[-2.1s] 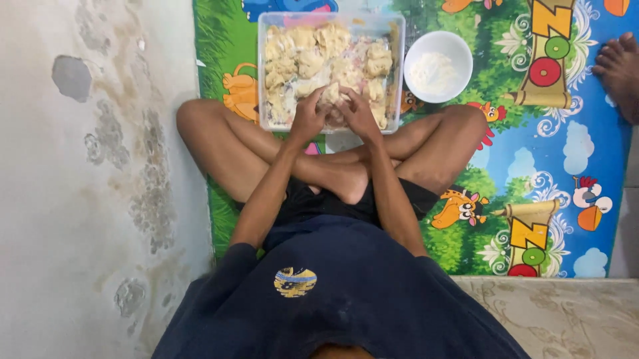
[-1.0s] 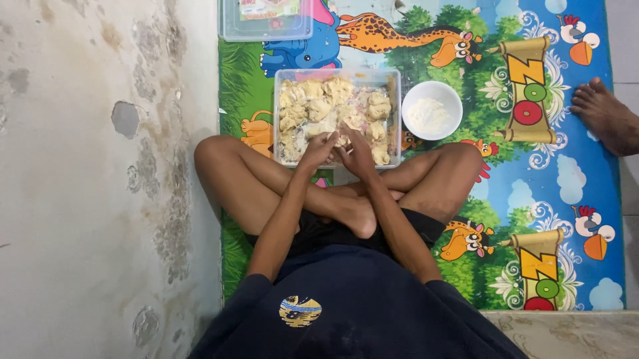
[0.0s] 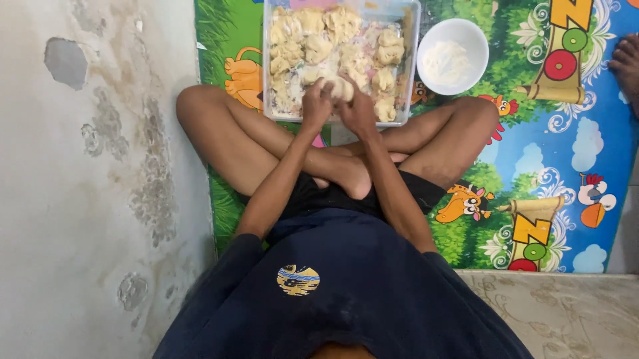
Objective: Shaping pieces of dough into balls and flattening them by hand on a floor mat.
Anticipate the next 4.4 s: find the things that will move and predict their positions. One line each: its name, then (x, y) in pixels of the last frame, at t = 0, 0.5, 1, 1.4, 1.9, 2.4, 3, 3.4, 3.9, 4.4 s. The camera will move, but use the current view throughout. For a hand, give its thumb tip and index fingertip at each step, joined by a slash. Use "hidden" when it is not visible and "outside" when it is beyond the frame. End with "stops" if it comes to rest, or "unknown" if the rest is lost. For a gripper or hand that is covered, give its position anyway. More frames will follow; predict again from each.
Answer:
left hand: (330, 83)/(330, 78) (328, 88)/(334, 77) (339, 86)/(336, 76) (339, 90)/(343, 89) (335, 87)/(333, 73) (330, 85)/(336, 97) (329, 86)/(323, 66) (338, 94)/(341, 78) (322, 79)/(326, 69) (336, 90)/(338, 83)
right hand: (343, 89)/(340, 73) (335, 95)/(340, 85) (350, 85)/(347, 91) (329, 96)/(342, 84) (353, 86)/(344, 98) (341, 97)/(354, 119) (333, 108)/(342, 101) (344, 89)/(347, 102) (338, 98)/(341, 115) (343, 92)/(339, 106)

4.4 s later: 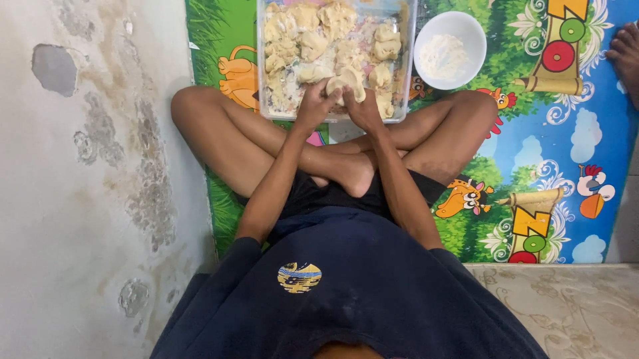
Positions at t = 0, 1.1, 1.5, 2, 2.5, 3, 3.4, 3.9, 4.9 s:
pale dough piece: (345, 84) (329, 75) (348, 78) (332, 83) (348, 85) (345, 90) (345, 84) (347, 88) (341, 83)
left hand: (336, 87)/(338, 80) (325, 84)/(322, 75) (336, 92)/(341, 81) (323, 84)/(325, 74) (354, 101)/(343, 74) (338, 85)/(341, 74) (340, 94)/(337, 89) (341, 94)/(329, 106) (339, 91)/(338, 82)
right hand: (343, 89)/(339, 103) (335, 99)/(336, 102) (344, 83)/(347, 102) (343, 98)/(338, 101) (345, 83)/(355, 104) (344, 95)/(352, 109) (345, 93)/(345, 98) (347, 89)/(347, 98) (345, 85)/(350, 111)

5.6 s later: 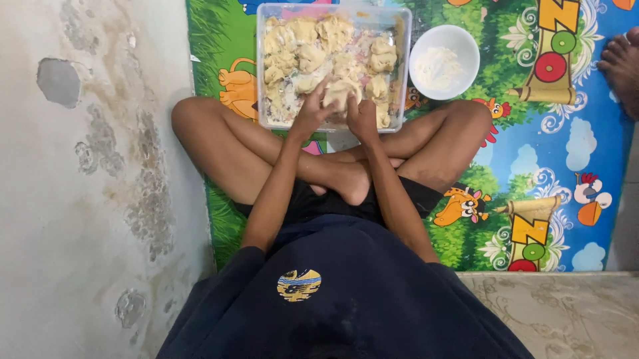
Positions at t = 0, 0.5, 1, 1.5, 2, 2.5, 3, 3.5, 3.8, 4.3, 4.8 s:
pale dough piece: (340, 95) (330, 90) (325, 86) (332, 86) (335, 89) (331, 88) (330, 90) (340, 89) (336, 91) (329, 90) (325, 85)
left hand: (337, 96)/(334, 79) (331, 90)/(329, 83) (321, 90)/(325, 81) (318, 80)/(334, 79) (317, 78)/(337, 79) (313, 76)/(333, 77) (312, 79)/(332, 80) (331, 102)/(333, 81) (322, 83)/(337, 83) (310, 77)/(331, 78) (301, 75)/(326, 76)
right hand: (349, 93)/(355, 122) (332, 105)/(336, 103) (402, 85)/(406, 75) (445, 81)/(440, 68) (445, 70)/(446, 67) (425, 75)/(424, 65) (438, 70)/(439, 64) (402, 60)/(400, 52) (350, 72)/(346, 64) (333, 77)/(328, 69) (321, 112)/(325, 81)

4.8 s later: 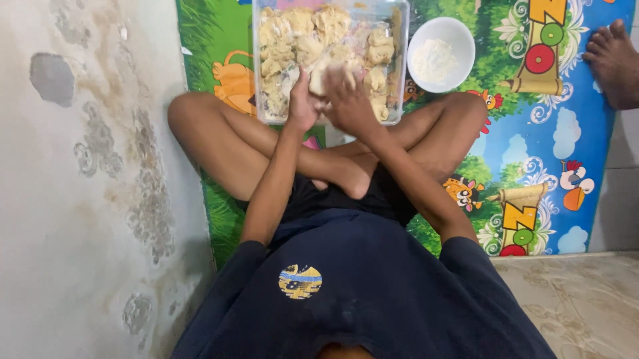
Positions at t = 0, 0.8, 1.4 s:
left hand: (298, 69)/(324, 70) (335, 83)/(322, 76) (326, 81)/(320, 70)
right hand: (320, 108)/(324, 76) (343, 86)/(356, 88) (341, 108)/(341, 94)

